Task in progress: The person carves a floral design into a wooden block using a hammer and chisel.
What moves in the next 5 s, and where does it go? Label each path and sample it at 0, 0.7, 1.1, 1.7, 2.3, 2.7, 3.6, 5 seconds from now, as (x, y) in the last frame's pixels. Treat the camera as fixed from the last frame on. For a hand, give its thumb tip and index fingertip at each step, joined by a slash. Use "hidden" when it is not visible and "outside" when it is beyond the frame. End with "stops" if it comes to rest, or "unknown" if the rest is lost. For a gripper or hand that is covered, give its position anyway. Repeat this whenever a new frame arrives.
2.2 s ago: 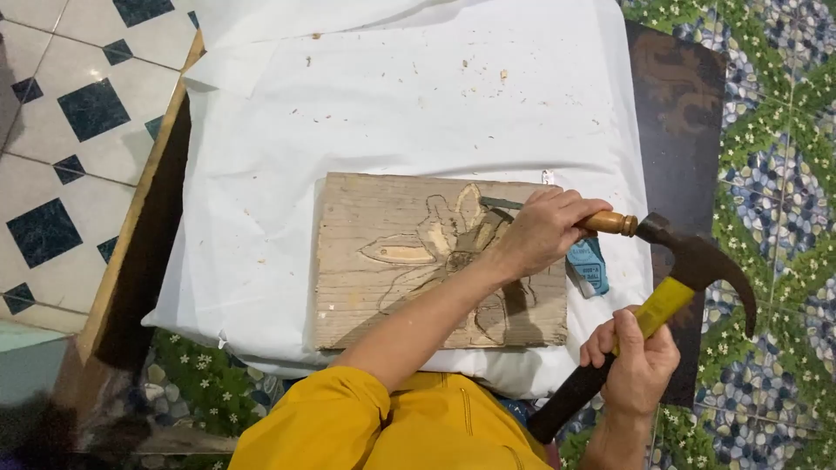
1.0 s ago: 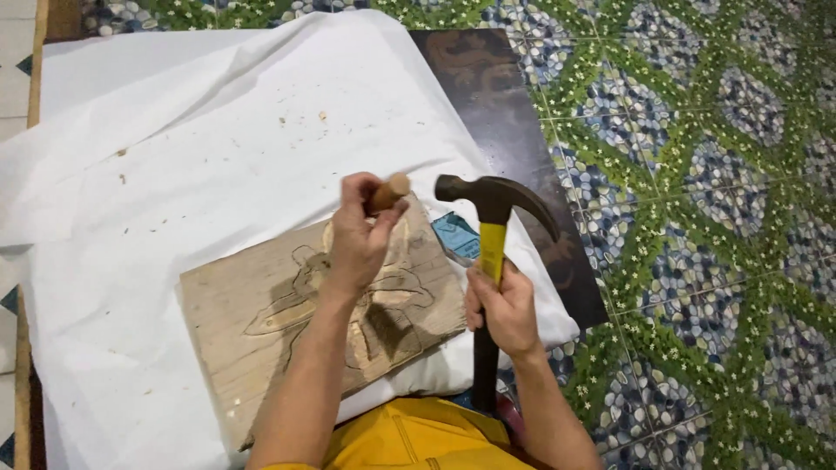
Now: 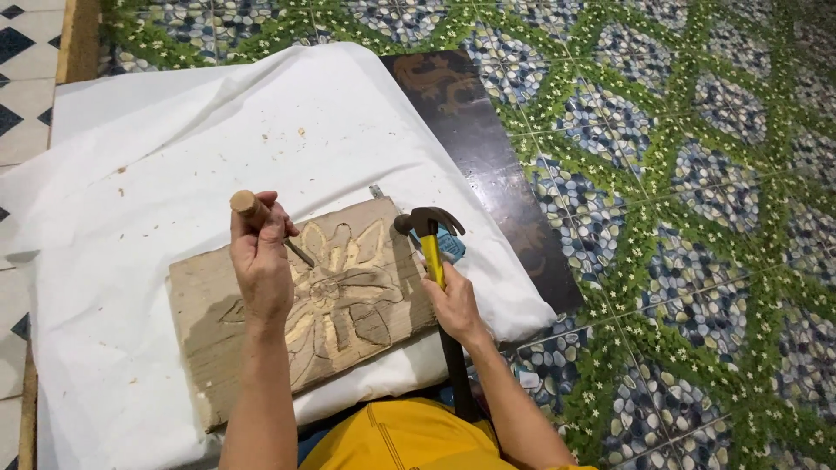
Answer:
claw hammer with yellow and black handle: (432, 261) (454, 251) (446, 253) (443, 254) (385, 205) (337, 216) (330, 223) (420, 272)
chisel with wooden handle: (270, 226) (272, 192) (258, 195) (269, 201) (285, 200) (254, 208) (260, 220) (283, 244)
left hand: (274, 215)/(274, 199) (298, 164)/(295, 181) (280, 173)/(277, 181) (289, 181)/(285, 183) (310, 181)/(302, 189) (277, 186)/(268, 182) (279, 199)/(271, 202) (315, 240)/(312, 224)
right hand: (422, 281)/(423, 276) (444, 265)/(443, 274) (436, 269)/(436, 277) (433, 270)/(432, 277) (376, 235)/(373, 230) (333, 239)/(333, 232) (325, 253)/(329, 243) (411, 290)/(408, 290)

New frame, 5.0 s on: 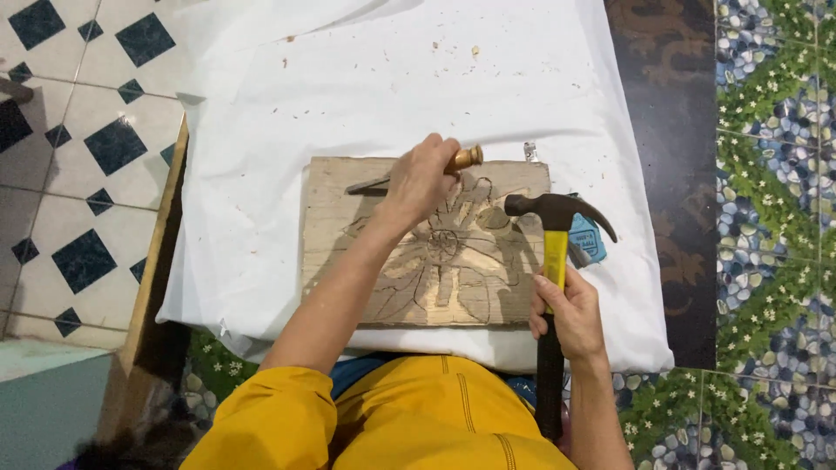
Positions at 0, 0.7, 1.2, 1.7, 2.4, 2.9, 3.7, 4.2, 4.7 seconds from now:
claw hammer with yellow and black handle: (555, 264) (553, 262) (555, 259) (554, 260) (631, 285) (643, 293) (650, 296) (662, 302) (669, 304)
chisel with wooden handle: (418, 172) (414, 187) (418, 197) (421, 191) (555, 248) (557, 242) (538, 213) (544, 223) (547, 223)
left hand: (451, 180)/(454, 163) (454, 194)/(452, 173) (446, 210)/(452, 195) (453, 191)/(454, 177) (592, 260)/(596, 258) (588, 249)/(600, 246) (572, 220)/(576, 208) (564, 227)/(578, 221) (578, 225)/(581, 221)
right hand: (537, 278)/(532, 275) (536, 275)/(533, 277) (538, 274)/(536, 274) (538, 274)/(535, 276) (607, 298)/(606, 303) (616, 300)/(611, 306) (622, 304)/(614, 307) (634, 312)/(621, 312) (635, 311)/(625, 317)

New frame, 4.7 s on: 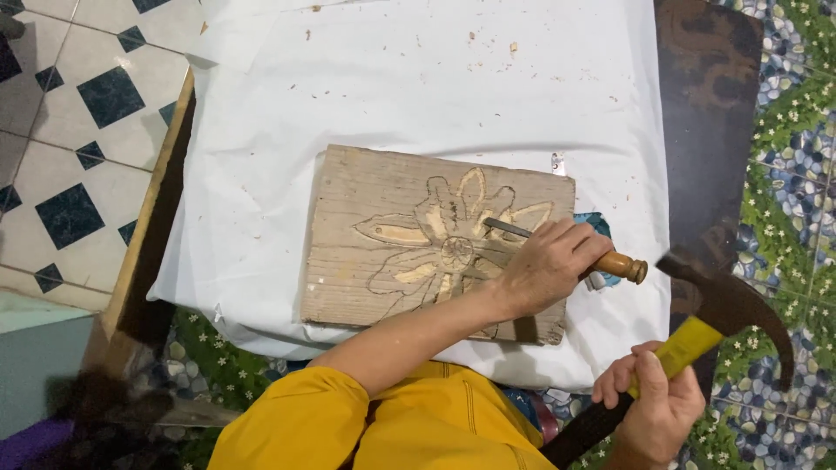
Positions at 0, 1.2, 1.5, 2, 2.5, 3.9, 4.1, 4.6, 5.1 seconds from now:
claw hammer with yellow and black handle: (683, 349) (670, 330) (652, 321) (670, 332) (674, 333) (671, 334) (674, 331) (673, 331) (661, 327)
left hand: (599, 254)/(603, 251) (599, 246)/(605, 244) (589, 243)/(604, 239) (596, 245)/(613, 239) (600, 250)/(617, 244) (598, 249)/(616, 234) (596, 248)/(613, 237) stops
right hand: (647, 351)/(634, 355) (634, 332)/(624, 341) (620, 323)/(612, 331) (636, 336)/(626, 341) (643, 337)/(632, 342) (636, 337)/(628, 343) (643, 334)/(631, 340) (639, 334)/(632, 343) (630, 331)/(622, 337)

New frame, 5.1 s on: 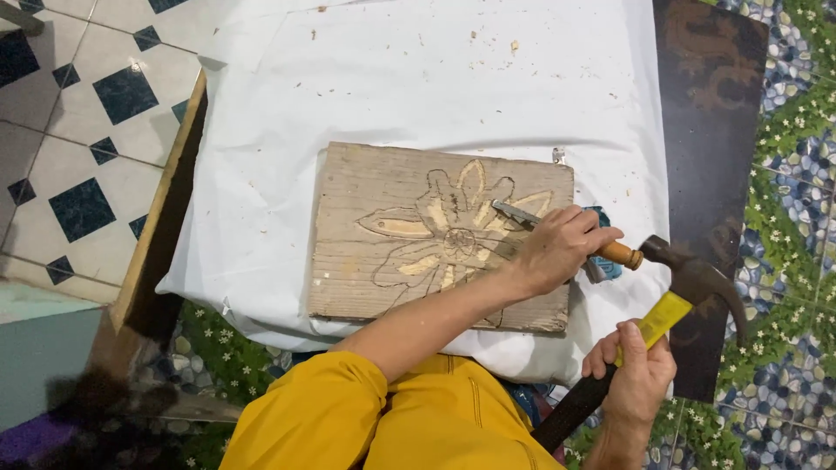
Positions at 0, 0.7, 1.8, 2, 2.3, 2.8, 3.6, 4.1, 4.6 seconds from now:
claw hammer with yellow and black handle: (660, 320) (665, 327) (670, 327) (663, 321) (660, 314) (658, 318) (655, 317) (642, 312) (620, 249)
chisel with wooden handle: (568, 232) (567, 231) (566, 228) (562, 227) (561, 225) (563, 219) (514, 140) (506, 121) (453, 125)
left hand: (599, 242)/(616, 236) (600, 243)/(616, 234) (596, 245)/(615, 228) (593, 235)/(608, 228) (584, 234)/(608, 225) (590, 220)/(612, 213) (533, 143)/(539, 117) (535, 120)/(524, 111) (471, 106)/(466, 92)
right hand: (628, 324)/(621, 331) (630, 329)/(621, 339) (636, 329)/(628, 335) (633, 323)/(625, 330) (627, 318)/(621, 328) (628, 321)/(622, 329) (622, 322)/(623, 328) (613, 315)/(613, 323) (590, 262)/(594, 278)

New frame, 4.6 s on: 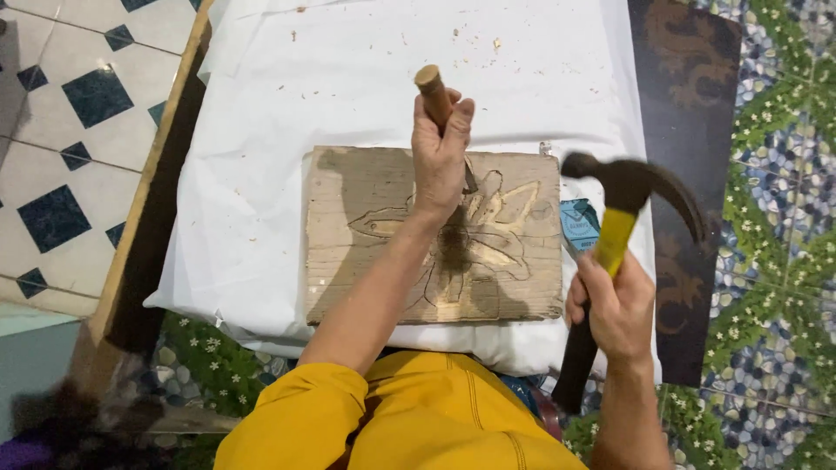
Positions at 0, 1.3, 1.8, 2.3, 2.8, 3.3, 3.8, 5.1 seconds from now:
claw hammer with yellow and black handle: (611, 244) (485, 151) (445, 136) (465, 133) (485, 145) (454, 148) (574, 233) (584, 271)
chisel with wooden handle: (445, 125) (424, 142) (415, 140) (413, 145) (425, 148) (416, 149) (430, 130) (441, 206)
left hand: (463, 106)/(457, 93) (440, 124)/(434, 125) (429, 127)/(423, 129) (419, 122)/(413, 117) (435, 126)/(427, 123) (422, 128)/(415, 127) (460, 123)/(451, 120) (473, 224)/(468, 196)
right hand: (583, 257)/(587, 272) (472, 189)/(478, 177) (445, 173)/(453, 169) (461, 164)/(470, 160) (474, 176)/(481, 165) (447, 185)/(462, 167) (554, 247)/(550, 252) (567, 280)/(561, 287)

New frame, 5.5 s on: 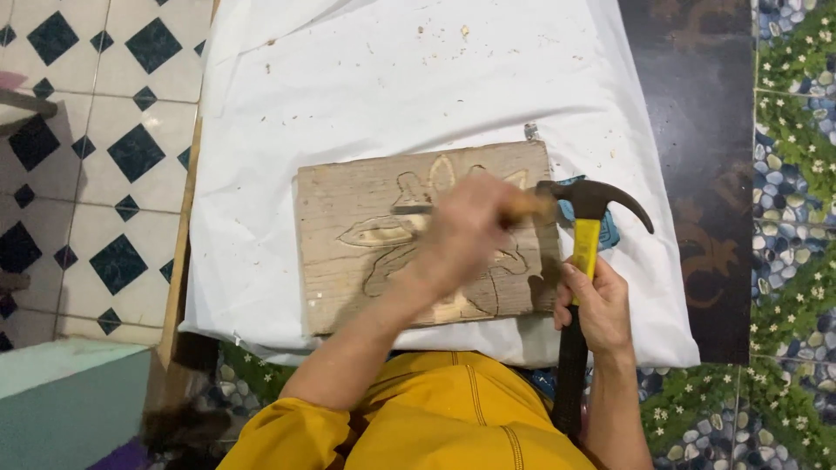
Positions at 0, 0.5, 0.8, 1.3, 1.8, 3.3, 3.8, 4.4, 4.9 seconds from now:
claw hammer with yellow and black handle: (584, 252) (674, 294) (678, 313) (684, 313) (673, 321) (660, 306) (643, 300) (623, 282) (513, 236)
chisel with wooden handle: (477, 208) (550, 282) (550, 272) (557, 273) (560, 254) (467, 180) (443, 191) (407, 213) (389, 231)
left hand: (520, 221)/(539, 207) (594, 310)/(596, 295) (584, 288)/(592, 279) (587, 293)/(603, 278) (599, 271)/(598, 243) (476, 186)/(489, 161) (460, 196)/(463, 165) (419, 202)/(409, 189) (397, 218)/(384, 209)
right hand: (568, 264)/(563, 271) (642, 303)/(639, 311) (650, 320)/(644, 325) (657, 319)/(649, 324) (646, 331)/(638, 330) (633, 317)/(629, 321) (619, 313)/(612, 318) (595, 299)/(595, 301) (491, 274)/(494, 270)

